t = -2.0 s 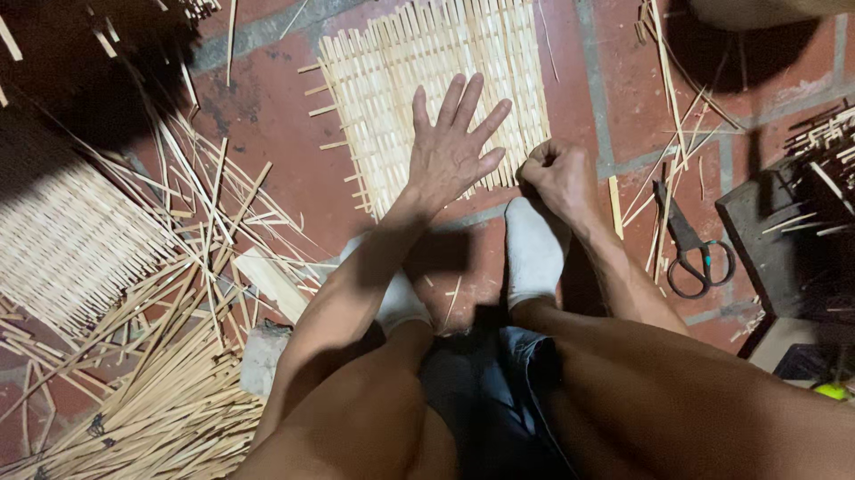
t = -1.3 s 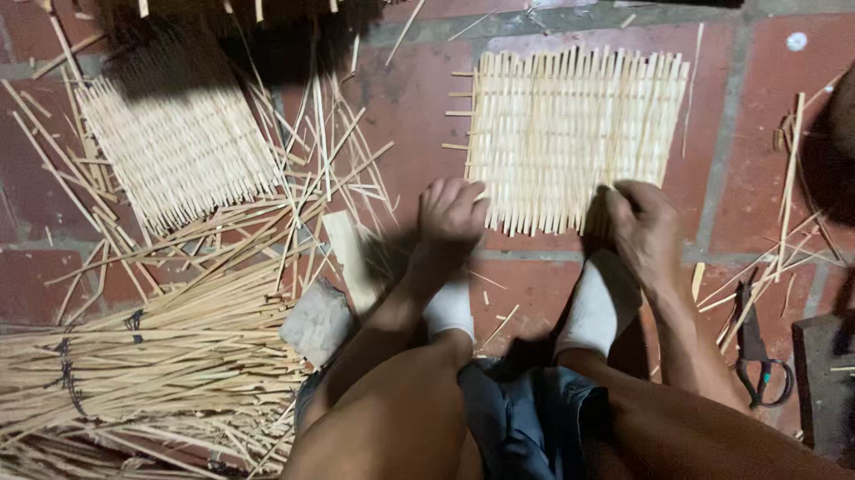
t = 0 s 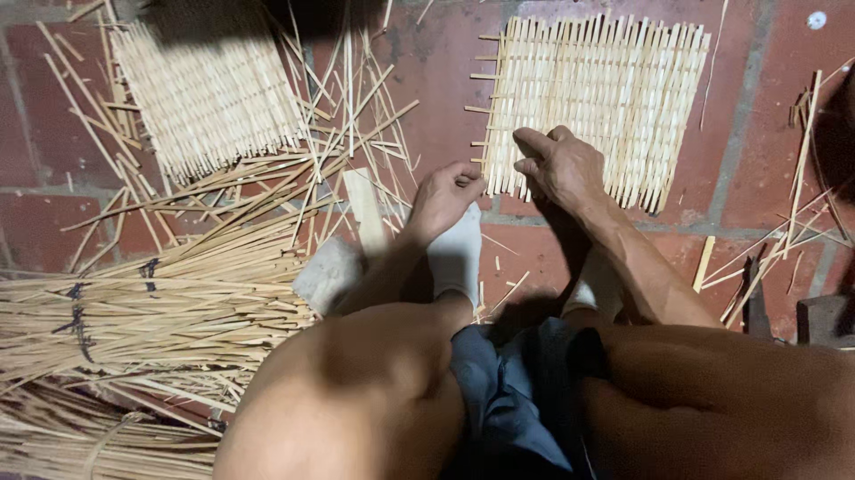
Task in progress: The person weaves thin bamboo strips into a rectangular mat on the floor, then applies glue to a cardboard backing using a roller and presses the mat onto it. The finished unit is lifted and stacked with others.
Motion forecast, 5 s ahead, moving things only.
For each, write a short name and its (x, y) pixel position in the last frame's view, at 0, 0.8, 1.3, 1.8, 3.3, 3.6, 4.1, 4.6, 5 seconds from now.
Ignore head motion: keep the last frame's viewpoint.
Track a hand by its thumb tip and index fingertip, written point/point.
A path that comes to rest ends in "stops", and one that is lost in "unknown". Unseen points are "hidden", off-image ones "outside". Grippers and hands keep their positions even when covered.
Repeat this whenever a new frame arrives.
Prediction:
left hand: (476, 179)/(475, 171) (466, 154)/(483, 143) (468, 158)/(483, 129) (484, 127)/(487, 131) (490, 103)/(488, 98) (487, 109)/(496, 98) (478, 112)/(481, 104) (490, 32)/(493, 27) (494, 103)/(492, 95)
right hand: (517, 165)/(521, 133) (516, 167)/(519, 136) (517, 161)/(514, 132) (519, 156)/(507, 132) (514, 133)/(507, 97) (520, 131)/(507, 94) (507, 130)/(509, 104) (516, 78)/(509, 74) (498, 44)/(513, 41)

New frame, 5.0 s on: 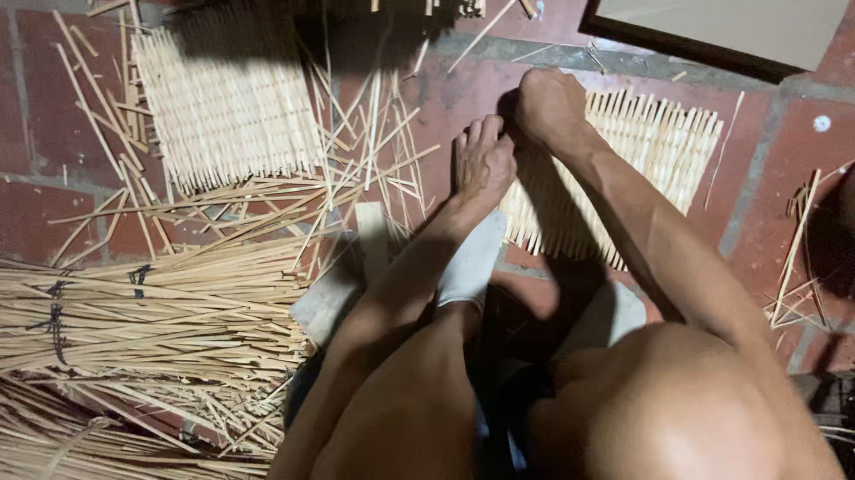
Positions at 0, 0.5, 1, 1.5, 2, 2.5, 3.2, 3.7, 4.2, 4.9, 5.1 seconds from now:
left hand: (510, 151)/(509, 143) (526, 150)/(522, 133) (525, 154)/(521, 129) (494, 168)/(494, 141) (470, 267)/(476, 250) (476, 238)/(495, 220) (472, 260)/(482, 244) (476, 254)/(483, 241) stops
right hand: (521, 97)/(536, 96) (523, 76)/(537, 88) (534, 85)/(529, 71) (698, 227)/(698, 210) (782, 382)/(790, 369) (756, 391)/(805, 382) outside outside outside outside outside

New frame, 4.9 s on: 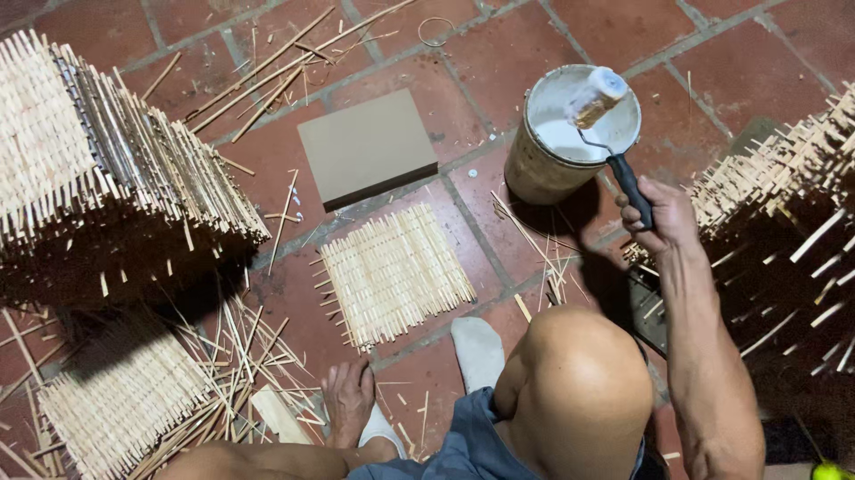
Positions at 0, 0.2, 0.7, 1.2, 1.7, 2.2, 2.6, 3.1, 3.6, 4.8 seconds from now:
small glue roller with black handle: (597, 99) (608, 85) (438, 80) (395, 139) (360, 131) (342, 169) (391, 164) (387, 131) (391, 126) (405, 107)
left hand: (368, 371)/(366, 359) (370, 371)/(367, 360) (397, 377)/(391, 378) (406, 382)/(396, 385) (393, 379)/(385, 380) (403, 293)/(396, 279) (411, 294)/(397, 270) stops
right hand: (644, 176)/(628, 180) (647, 173)/(628, 177) (522, 137)/(521, 125) (455, 157)/(460, 148) (417, 89)/(422, 88) (406, 122)/(409, 123) (435, 109)/(436, 110) (443, 127)/(446, 122) (440, 115)/(465, 111) (430, 158)/(447, 156)

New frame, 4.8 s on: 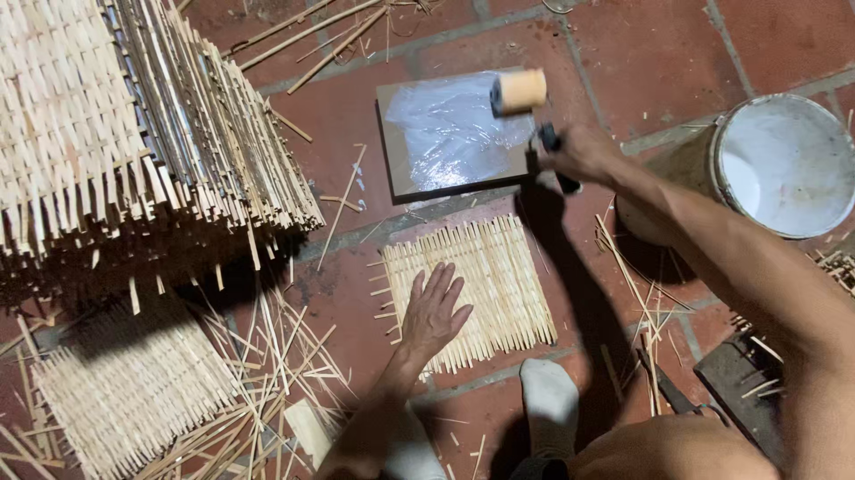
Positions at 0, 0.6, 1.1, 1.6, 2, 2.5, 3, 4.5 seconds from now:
small glue roller with black handle: (518, 92) (527, 146) (372, 86) (496, 111) (409, 156) (439, 161) (559, 146) (537, 106)
right hand: (536, 163)/(554, 163) (595, 186)/(599, 177) (444, 97)/(441, 86) (535, 99)/(552, 69) (467, 137)/(473, 111) (497, 146)/(501, 121) (620, 131)/(635, 100) (591, 101)/(606, 75)

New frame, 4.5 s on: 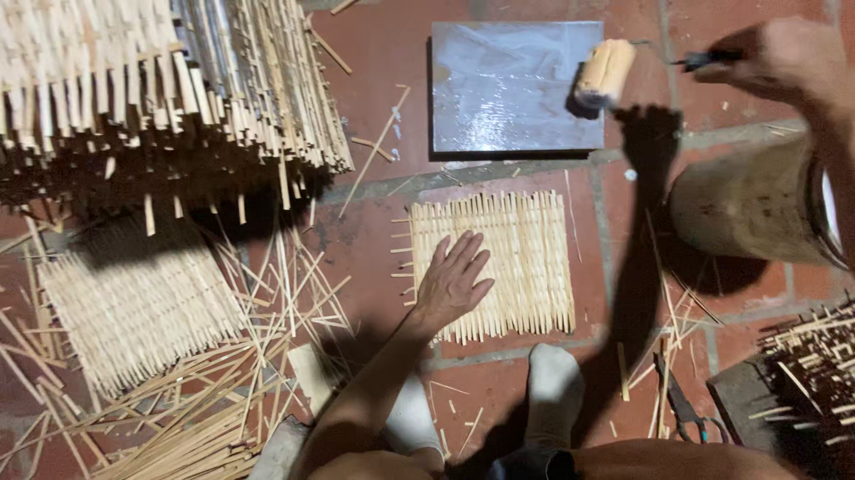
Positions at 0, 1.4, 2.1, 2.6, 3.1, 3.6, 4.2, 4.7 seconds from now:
rectangular cardboard backing: (517, 87) (517, 87) (517, 87) (517, 87) (517, 87) (518, 87) (524, 108) (515, 159)
small glue roller with black handle: (605, 73) (434, 31) outside (840, 200) (849, 233) stops
left hand: (490, 283)/(484, 252) (484, 285)/(478, 254) (479, 276)/(475, 247) (475, 271)/(474, 241) (421, 125)/(412, 134) (434, 43)/(438, 86) (394, 45)/(434, 81) (362, 127)/(401, 144)
right hand: (673, 77)/(696, 49) (503, 13)/outside outside (788, 327)/(829, 304) (677, 170)/(672, 151) (608, 87)/(588, 79) (643, 113)/(625, 86) (655, 194)/(629, 147)

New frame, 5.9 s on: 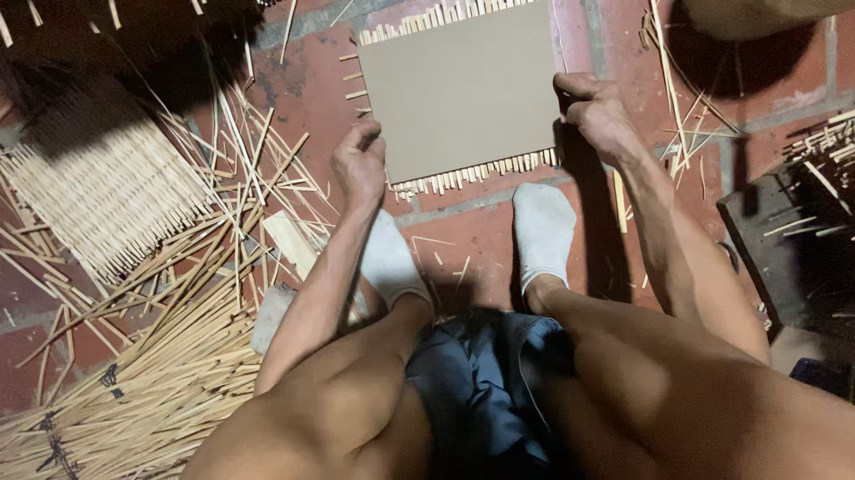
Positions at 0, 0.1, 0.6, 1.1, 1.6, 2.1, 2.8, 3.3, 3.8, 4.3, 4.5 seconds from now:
woven bamboo mat: (470, 173) (470, 173) (470, 173) (470, 173) (483, 173) (442, 174) (455, 115) (453, 108) stops
left hand: (379, 140)/(377, 126) (379, 140)/(377, 127) (383, 138)/(383, 123) (393, 138)/(385, 115) (392, 143)/(387, 121) (320, 161)/(335, 145) (358, 161)/(356, 142) (372, 148)/(365, 132) (370, 142)/(368, 124) (369, 141)/(365, 123) (369, 143)/(363, 129)
right hand: (568, 114)/(552, 78) (568, 113)/(551, 78) (569, 108)/(554, 81) (553, 74)/(560, 68) (549, 75)/(555, 71) (544, 212)/(533, 200) (581, 114)/(586, 94) (554, 97)/(552, 84) (543, 93)/(545, 72) (555, 85)/(556, 61) (560, 100)/(557, 90)

